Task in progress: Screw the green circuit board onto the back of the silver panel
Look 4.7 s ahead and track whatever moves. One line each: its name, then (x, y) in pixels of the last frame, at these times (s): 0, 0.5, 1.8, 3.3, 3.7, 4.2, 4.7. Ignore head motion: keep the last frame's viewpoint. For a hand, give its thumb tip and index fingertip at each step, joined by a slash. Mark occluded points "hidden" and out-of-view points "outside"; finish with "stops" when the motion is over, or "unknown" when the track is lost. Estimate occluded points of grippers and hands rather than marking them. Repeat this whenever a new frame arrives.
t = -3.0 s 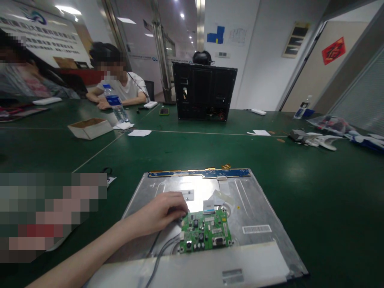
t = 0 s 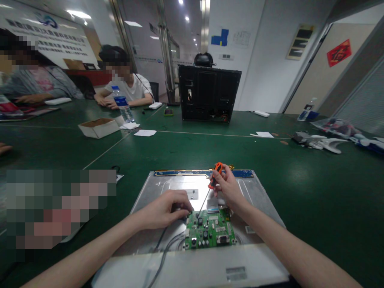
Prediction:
orange and black screwdriver: (214, 182) (212, 182) (190, 182) (190, 188) (191, 187) (191, 190) (193, 193)
right hand: (158, 173)/(161, 173) (156, 177)/(160, 171) (129, 195)/(131, 177) (137, 199)/(124, 181) (135, 197)/(125, 180) (139, 198)/(125, 182) (142, 201)/(130, 190)

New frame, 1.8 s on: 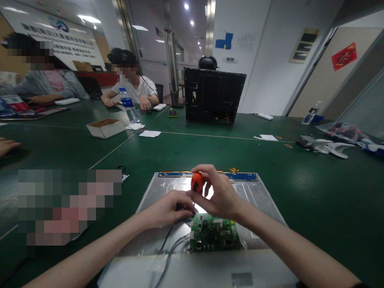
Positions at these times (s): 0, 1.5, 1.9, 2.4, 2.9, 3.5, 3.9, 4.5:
orange and black screwdriver: (197, 185) (196, 191) (198, 191) (198, 193) (200, 196) stops
right hand: (135, 197)/(137, 179) (143, 201)/(131, 182) (141, 199)/(131, 182) (145, 200)/(131, 184) (148, 202)/(136, 192) (150, 203)/(140, 195) (146, 203)/(141, 194) (146, 202)/(141, 194)

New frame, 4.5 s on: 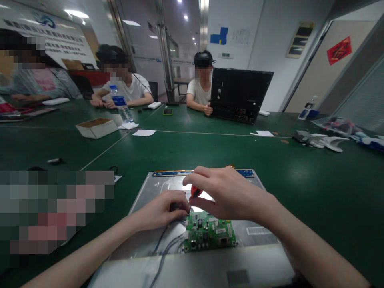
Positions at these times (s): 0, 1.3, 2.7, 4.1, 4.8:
right hand: (139, 202)/(134, 193) (146, 203)/(134, 196) (144, 205)/(131, 192) (141, 200)/(132, 193) (143, 201)/(128, 182)

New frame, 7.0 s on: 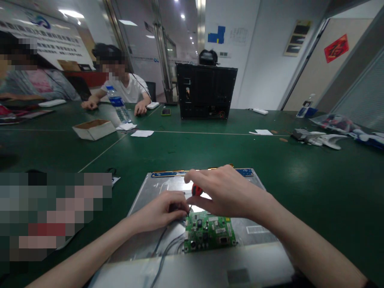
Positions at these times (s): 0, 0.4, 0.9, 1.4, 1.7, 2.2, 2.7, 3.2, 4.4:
right hand: (136, 200)/(136, 191) (142, 202)/(132, 192) (141, 204)/(133, 191) (136, 200)/(134, 192) (144, 203)/(133, 193) (137, 200)/(136, 194) (143, 202)/(134, 194) (142, 207)/(134, 198) (138, 201)/(136, 196)

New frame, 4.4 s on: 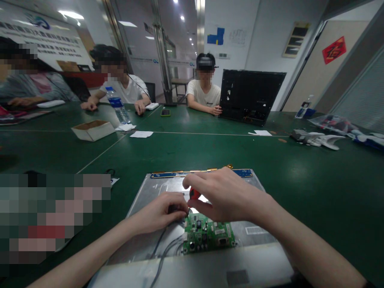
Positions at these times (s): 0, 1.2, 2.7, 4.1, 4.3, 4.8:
right hand: (137, 202)/(135, 197) (144, 207)/(137, 198) (136, 200)/(134, 193) (134, 201)/(134, 195) (140, 206)/(132, 196) (134, 201)/(134, 193)

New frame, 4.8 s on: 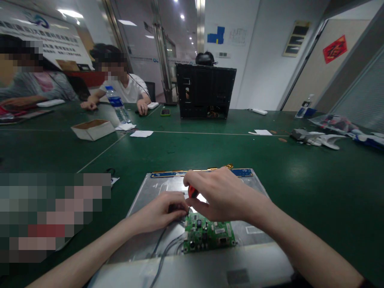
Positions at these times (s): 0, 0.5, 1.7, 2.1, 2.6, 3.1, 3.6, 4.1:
right hand: (134, 201)/(134, 193) (126, 195)/(135, 191) (130, 196)/(133, 194) (131, 197)/(138, 192) (136, 197)/(133, 193) stops

